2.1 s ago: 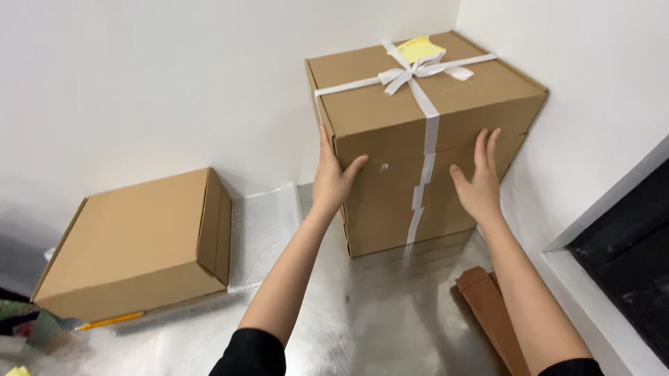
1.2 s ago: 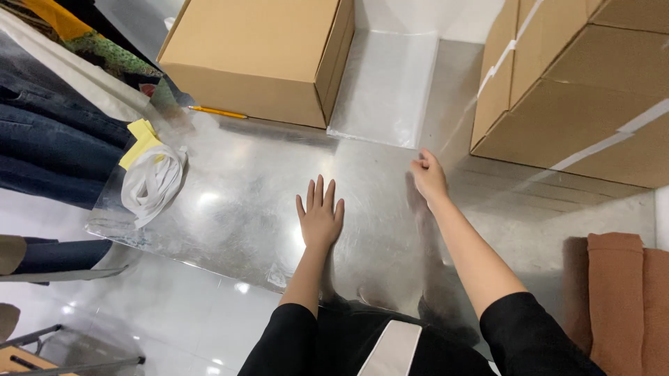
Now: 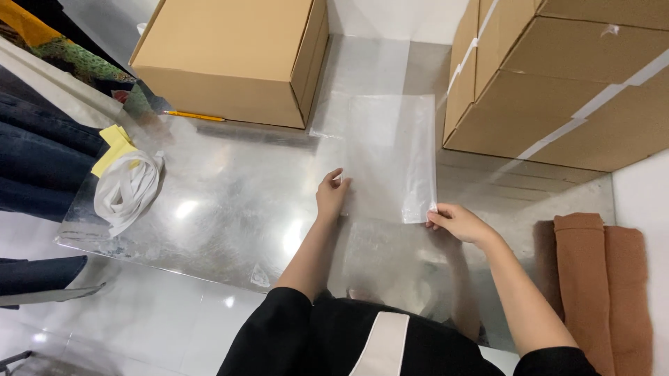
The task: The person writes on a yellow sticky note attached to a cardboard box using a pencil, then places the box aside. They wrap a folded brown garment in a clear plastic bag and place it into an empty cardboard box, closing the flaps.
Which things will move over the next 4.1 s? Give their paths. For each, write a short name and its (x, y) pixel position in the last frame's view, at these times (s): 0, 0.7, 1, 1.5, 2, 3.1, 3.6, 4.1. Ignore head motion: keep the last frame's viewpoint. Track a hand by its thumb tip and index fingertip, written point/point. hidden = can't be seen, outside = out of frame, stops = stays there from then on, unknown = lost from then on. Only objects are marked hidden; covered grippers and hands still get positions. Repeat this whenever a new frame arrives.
clear plastic bag: (390, 159) (379, 177) (412, 189) (414, 185) (387, 183) (373, 202) (365, 231) (363, 237)
left hand: (349, 179)/(340, 170) (348, 210)/(346, 190) (375, 237)/(381, 207) (338, 163)/(326, 159) (349, 143)/(348, 113) (342, 288)/(339, 297) (335, 310)/(337, 326) (338, 318)/(340, 333)
right hand: (428, 214)/(423, 219) (436, 204)/(445, 193) (368, 198)/(385, 190) (424, 197)/(425, 196) (405, 238)/(398, 245) (408, 270)/(399, 274) (335, 315)/(333, 331) (343, 318)/(337, 339)

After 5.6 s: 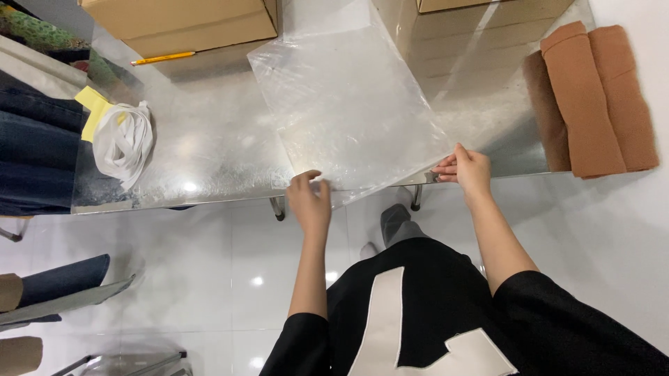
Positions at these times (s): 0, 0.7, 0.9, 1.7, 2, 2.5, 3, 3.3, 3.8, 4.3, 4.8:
clear plastic bag: (350, 110) (354, 108) (355, 106) (367, 60) (389, 60) (386, 70) (384, 69) (381, 71) (378, 64) (378, 64) (377, 76)
rolled brown garment: (581, 100) (581, 100) (581, 100) hidden hidden (581, 92) (554, 105) (508, 115) (421, 155) (435, 120) (503, 130)
left hand: (323, 184)/(319, 177) (366, 185)/(366, 167) (358, 173)/(358, 154) (380, 142)/(387, 109) (391, 143)/(395, 110) (383, 162)/(374, 135) (383, 162)/(373, 135) (412, 158)/(380, 126) (373, 123)/(365, 127) (423, 131)/(388, 124) (371, 173)/(373, 156)
right hand: (456, 145)/(445, 160) (467, 144)/(458, 160) (459, 139)/(449, 162) (355, 77)/(366, 9) (400, 146)/(397, 127) (567, 112)/(603, 90) (530, 128)/(578, 98) (499, 138)/(502, 115) (460, 135)/(436, 145) (450, 96)/(422, 113) (491, 125)/(482, 128)

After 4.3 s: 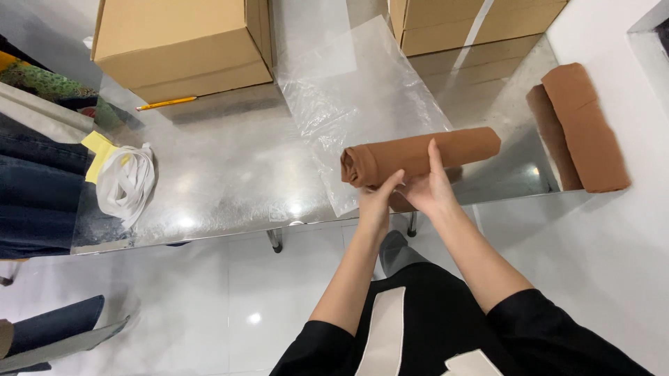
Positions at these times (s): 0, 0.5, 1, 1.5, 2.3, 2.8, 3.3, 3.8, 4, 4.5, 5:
clear plastic bag: (361, 110) (366, 117) (364, 117) (367, 118) (366, 141) (365, 158) (371, 154) (363, 153) (359, 147) (346, 140) (364, 154)
rolled brown garment: (420, 156) (484, 162) (462, 163) (429, 209) (387, 149) (370, 145) (368, 147) (349, 134) (338, 116) (330, 86) (333, 89)
left hand: (409, 166)/(378, 159) (365, 205)/(366, 189) (362, 202)/(366, 199) (341, 186)/(351, 155) (351, 211)/(362, 189) (341, 232)/(335, 220) (343, 212)/(347, 218) (338, 213)/(339, 224) (331, 213)/(332, 226) (325, 216)/(316, 241) (326, 230)/(328, 235)
right hand: (432, 134)/(408, 149) (473, 158)/(465, 160) (447, 174)/(452, 152) (429, 231)/(415, 200) (390, 138)/(395, 123) (367, 142)/(385, 121) (364, 191)/(358, 162) (340, 172)/(337, 150) (331, 154)/(327, 133) (319, 132)/(314, 102) (363, 174)/(370, 151)

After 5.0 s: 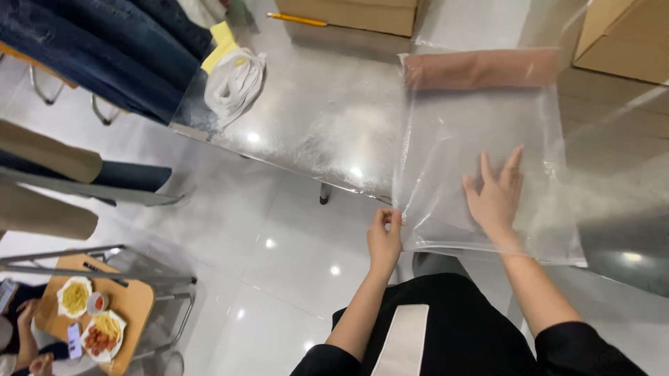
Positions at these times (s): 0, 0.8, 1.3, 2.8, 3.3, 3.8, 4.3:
clear plastic bag: (483, 157) (478, 165) (465, 154) (464, 150) (460, 152) (463, 159) (458, 156)
rolled brown garment: (481, 69) (479, 75) (481, 69) (470, 81) stops
left hand: (396, 212)/(395, 217) (388, 211)/(387, 216) (394, 157)/(390, 140) (422, 125)/(409, 105) (393, 178)/(381, 156) (377, 197)/(371, 200) (360, 213)/(367, 222)
right hand: (465, 175)/(484, 154) (594, 260)/(577, 251) (554, 162)/(540, 156) (517, 138)/(530, 119) (409, 207)/(409, 184) (516, 233)/(540, 228) (520, 264)/(514, 266)

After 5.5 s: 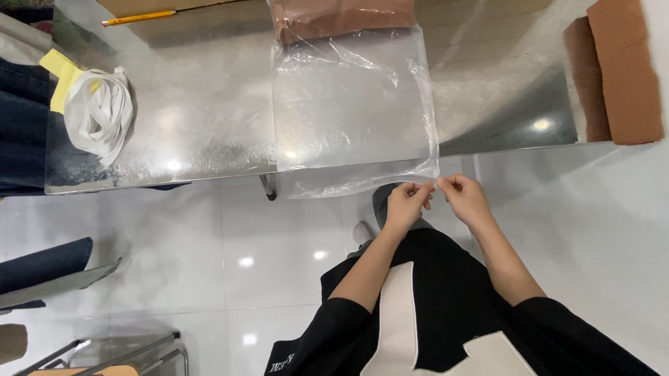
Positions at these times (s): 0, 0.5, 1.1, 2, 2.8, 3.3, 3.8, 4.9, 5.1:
clear plastic bag: (353, 94) (354, 100) (366, 97) (361, 101) (358, 53) (349, 16) (355, 87) (369, 117) (372, 121)
rolled brown garment: (345, 16) (345, 16) (345, 16) (342, 20) outside outside (343, 38) (360, 78) (361, 84)
left hand: (434, 184)/(431, 196) (425, 185)/(425, 196) (304, 201)/(310, 211) (279, 122)/(277, 122) (243, 7)/(247, 20) outside/(238, 9) (282, 126)/(281, 143) (286, 156)/(289, 166) (290, 165)/(290, 173)
right hand: (437, 177)/(439, 190) (436, 180)/(434, 195) (467, 165)/(466, 178) (427, 91)/(432, 91) outside outside (438, 94)/(438, 97) (450, 126)/(452, 136) (451, 132)/(458, 144)

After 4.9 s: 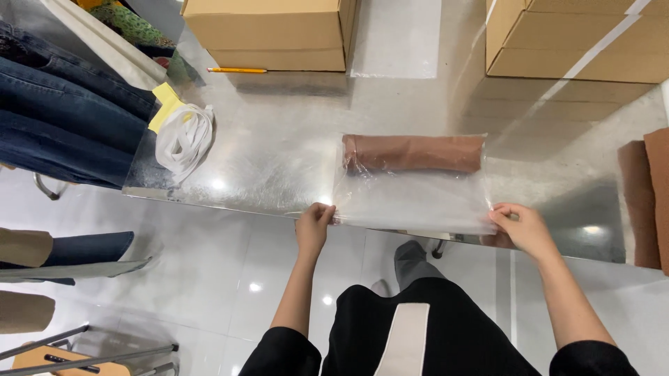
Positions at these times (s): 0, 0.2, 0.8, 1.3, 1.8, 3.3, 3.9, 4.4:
clear plastic bag: (413, 185) (414, 189) (410, 191) (408, 194) (412, 192) (518, 150) stops
rolled brown garment: (413, 154) (413, 159) (412, 163) (412, 163) (414, 164) (551, 142) stops
left hand: (332, 207)/(332, 217) (333, 215)/(331, 222) (347, 186)/(337, 191) (332, 195)/(328, 198) (329, 209)/(328, 214) (358, 183)/(356, 175) (301, 112)/(306, 110) (290, 116)/(296, 114)
right hand: (491, 213)/(492, 223) (492, 219)/(497, 232) (472, 197)/(481, 196) (482, 211)/(486, 211) (453, 160)/(467, 138) (442, 153)/(458, 124) (356, 28)/(358, 44) outside/(329, 15)

